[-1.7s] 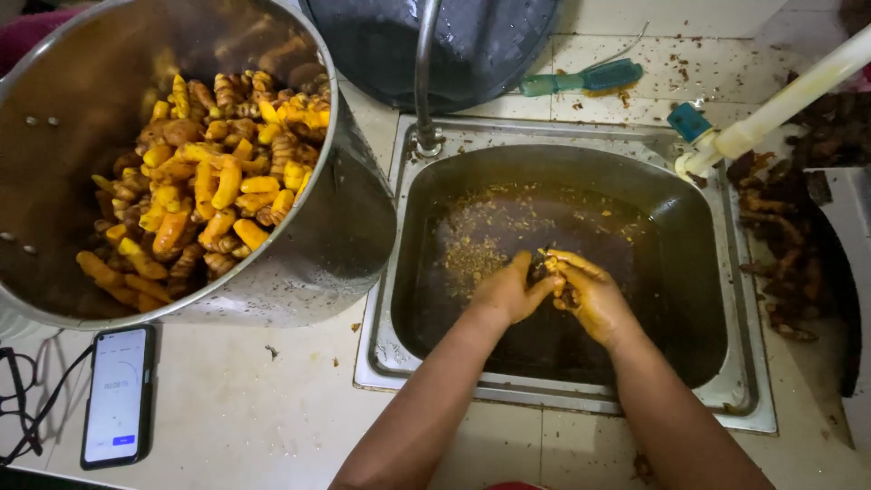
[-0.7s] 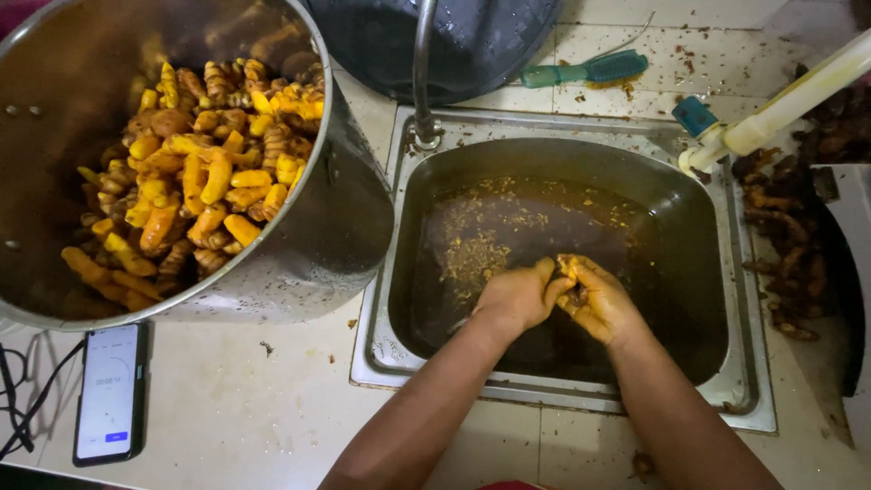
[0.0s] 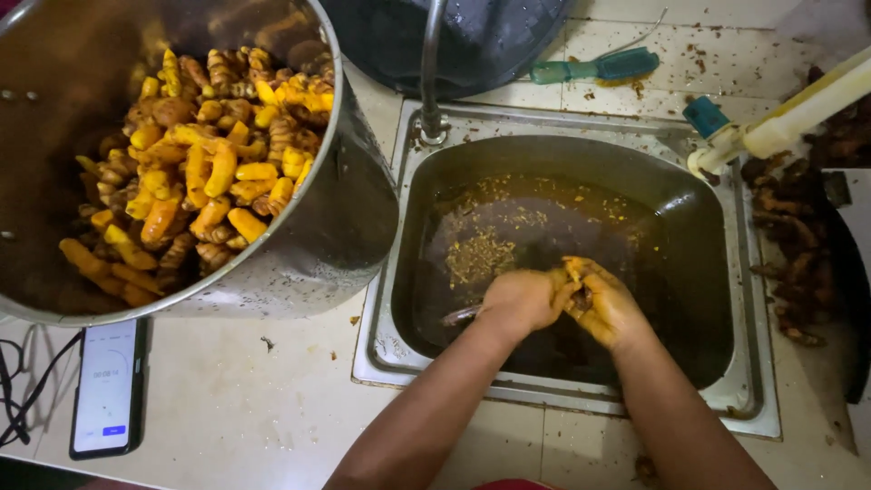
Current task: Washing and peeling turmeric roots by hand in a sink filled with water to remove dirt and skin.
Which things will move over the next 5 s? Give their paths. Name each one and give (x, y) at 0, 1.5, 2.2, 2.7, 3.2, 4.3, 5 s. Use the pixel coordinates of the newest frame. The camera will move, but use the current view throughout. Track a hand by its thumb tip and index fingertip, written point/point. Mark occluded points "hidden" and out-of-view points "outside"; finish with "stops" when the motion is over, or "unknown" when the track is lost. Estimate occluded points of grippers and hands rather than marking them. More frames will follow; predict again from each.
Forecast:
small knife: (506, 299) (497, 289) (500, 302) (501, 300) hidden (545, 268) (545, 264)
knobby turmeric root: (576, 283) (573, 273) (571, 283) (568, 276) (585, 268) (563, 279) (567, 275)
left hand: (574, 291)/(556, 288) (562, 278)/(534, 269) (571, 290)/(548, 278) (568, 287)/(545, 272) (508, 286)/(496, 273) (553, 271)/(560, 261) (554, 272)/(561, 250)
right hand: (574, 266)/(570, 262) (581, 263)/(568, 260) (571, 268)/(563, 268) (576, 264)/(565, 261) (593, 258)/(581, 247) (563, 274)/(562, 264) (564, 268)/(569, 258)

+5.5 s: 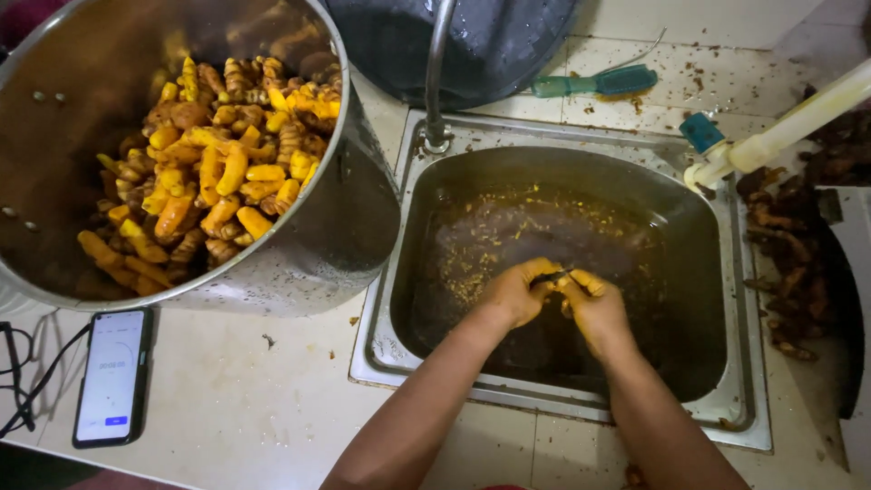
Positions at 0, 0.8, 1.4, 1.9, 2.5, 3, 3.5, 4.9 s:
left hand: (554, 284)/(558, 271) (550, 276)/(555, 262) (552, 282)/(557, 265) (548, 282)/(553, 267) (554, 284)/(560, 259) (551, 284)/(556, 271) (550, 270)/(555, 253) (551, 276)/(552, 264)

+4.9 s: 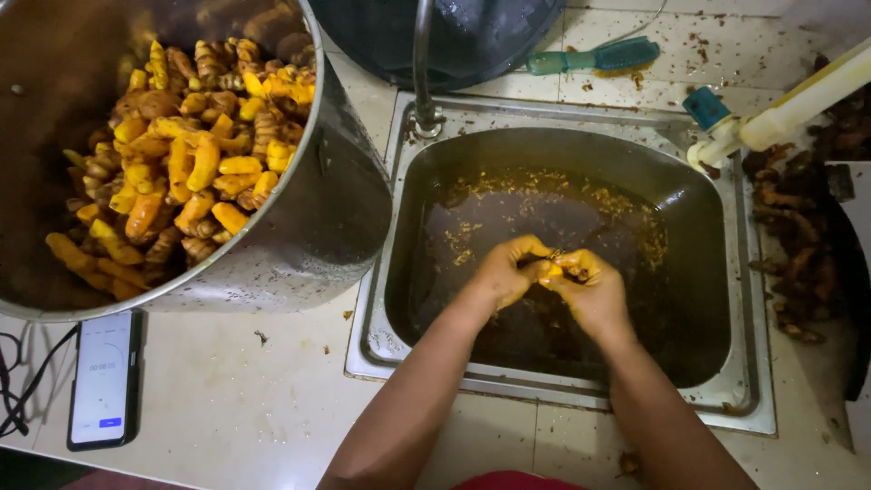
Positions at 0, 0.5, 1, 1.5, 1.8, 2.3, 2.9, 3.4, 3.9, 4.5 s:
small knife: (533, 260) (531, 259) (533, 268) (514, 236) (517, 238) (524, 243) (532, 248) (504, 233) (499, 252) (509, 235)
knobby turmeric root: (557, 271) (561, 265) (568, 268) (585, 254) (556, 222) hidden hidden hidden hidden hidden
small turmeric root: hidden hidden hidden hidden hidden hidden (556, 257) (530, 261) (510, 257) (505, 250)
left hand: (549, 263)/(550, 250) (548, 264)/(551, 251) (551, 274)/(555, 257) (512, 227)/(521, 227) (501, 263)/(500, 265) (477, 292)/(479, 291) (562, 273)/(553, 249) (513, 247)/(513, 247) (521, 250)/(510, 245) (509, 232)/(515, 241)
right hand: (547, 279)/(555, 262) (550, 274)/(561, 257) (558, 272)/(565, 261) (588, 246)/(566, 241) (564, 220)/(541, 214) (468, 99)/(436, 73) (590, 232)/(550, 238) (544, 264)/(532, 248) (536, 254)/(537, 244) (544, 248)/(544, 243)

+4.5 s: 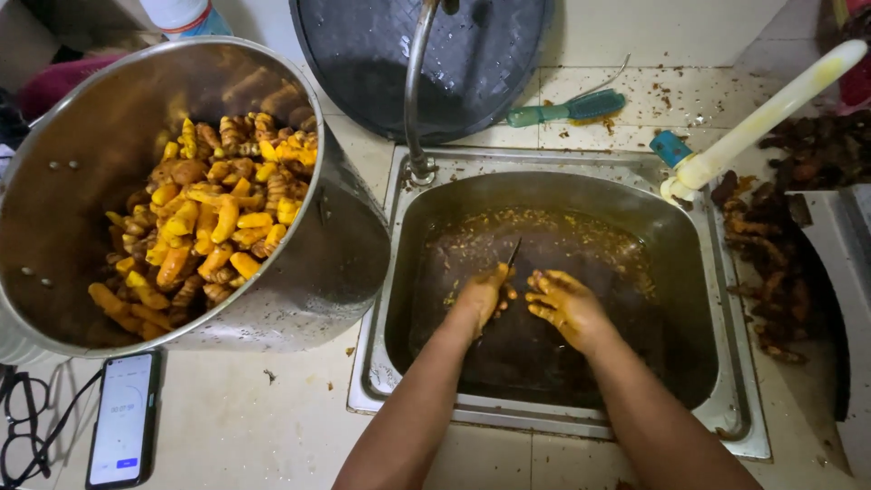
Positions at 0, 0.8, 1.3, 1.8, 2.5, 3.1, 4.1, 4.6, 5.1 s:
small knife: (506, 269) (542, 289) (550, 290) (534, 279) (530, 279) (524, 277) (533, 283) (502, 277) (541, 287)
small turmeric root: (504, 283) (550, 281) (559, 290) (537, 296) (538, 295) (542, 292) (548, 279) (540, 281) (553, 278)
left hand: (505, 266)/(513, 274) (544, 297)/(543, 278) (549, 300)/(551, 285) (533, 276)/(531, 281) (530, 280)/(533, 276) (529, 278)/(533, 271) (545, 288)/(542, 264) (517, 266)/(523, 269) (549, 293)/(549, 270)
right hand: (539, 280)/(540, 276) (550, 276)/(548, 273) (553, 296)/(560, 290) (549, 282)/(544, 279) (542, 290)/(541, 286) (550, 286)/(549, 283) (553, 284)/(557, 277) (545, 284)/(543, 272) (556, 276)/(549, 267)

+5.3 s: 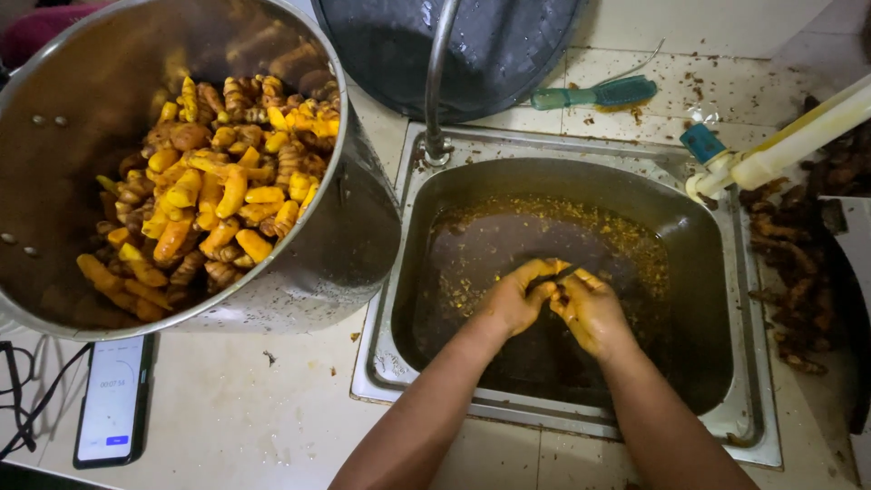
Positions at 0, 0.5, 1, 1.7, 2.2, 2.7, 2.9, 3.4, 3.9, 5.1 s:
small knife: (548, 279) (542, 275) (546, 272) (537, 271) (528, 270) (540, 275) (541, 276) (532, 274) (540, 281) (544, 278)
left hand: (555, 284)/(558, 271) (544, 272)/(548, 268) (555, 273)/(553, 261) (549, 272)/(547, 263) (544, 268)/(541, 265) (551, 283)/(554, 265) (548, 275)/(551, 261) (548, 273)/(548, 263) (556, 282)/(552, 247) (547, 280)/(553, 265)

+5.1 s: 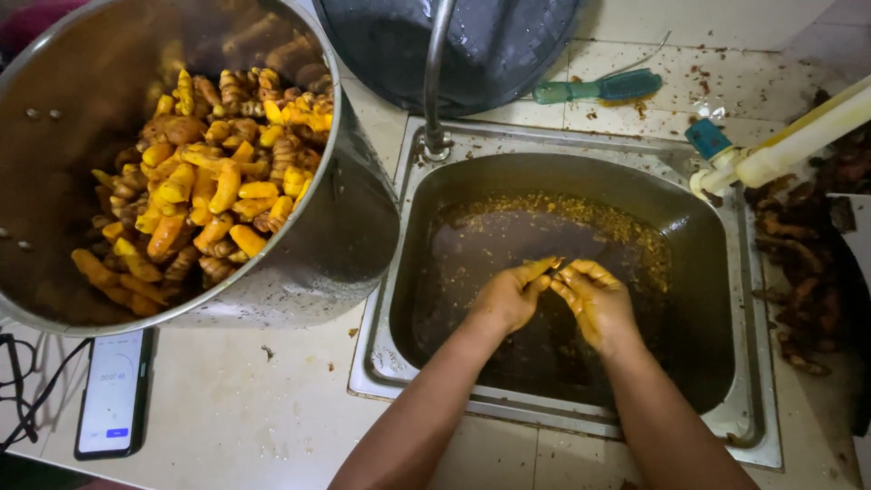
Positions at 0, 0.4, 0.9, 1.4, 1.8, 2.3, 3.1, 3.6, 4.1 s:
small knife: (544, 275) (550, 273) (516, 251) (510, 246) (504, 242) (504, 256) (493, 272) (496, 265) (496, 272)
handful of turmeric roots: hidden hidden hidden hidden hidden (581, 357) (586, 327) (575, 331) hidden
left hand: (547, 277)/(553, 262) (555, 283)/(554, 257) (517, 261)/(510, 241) (477, 289)/(479, 268) (502, 271)/(495, 257) (505, 272)/(501, 259) (491, 286)/(492, 274) stops
right hand: (566, 274)/(572, 268) (567, 277)/(582, 254) (552, 260)/(572, 241) (439, 114)/(429, 84) (560, 302)/(558, 277) (565, 340)/(554, 333) (578, 332)/(584, 318) (587, 281)/(547, 310) (564, 319)/(562, 294)

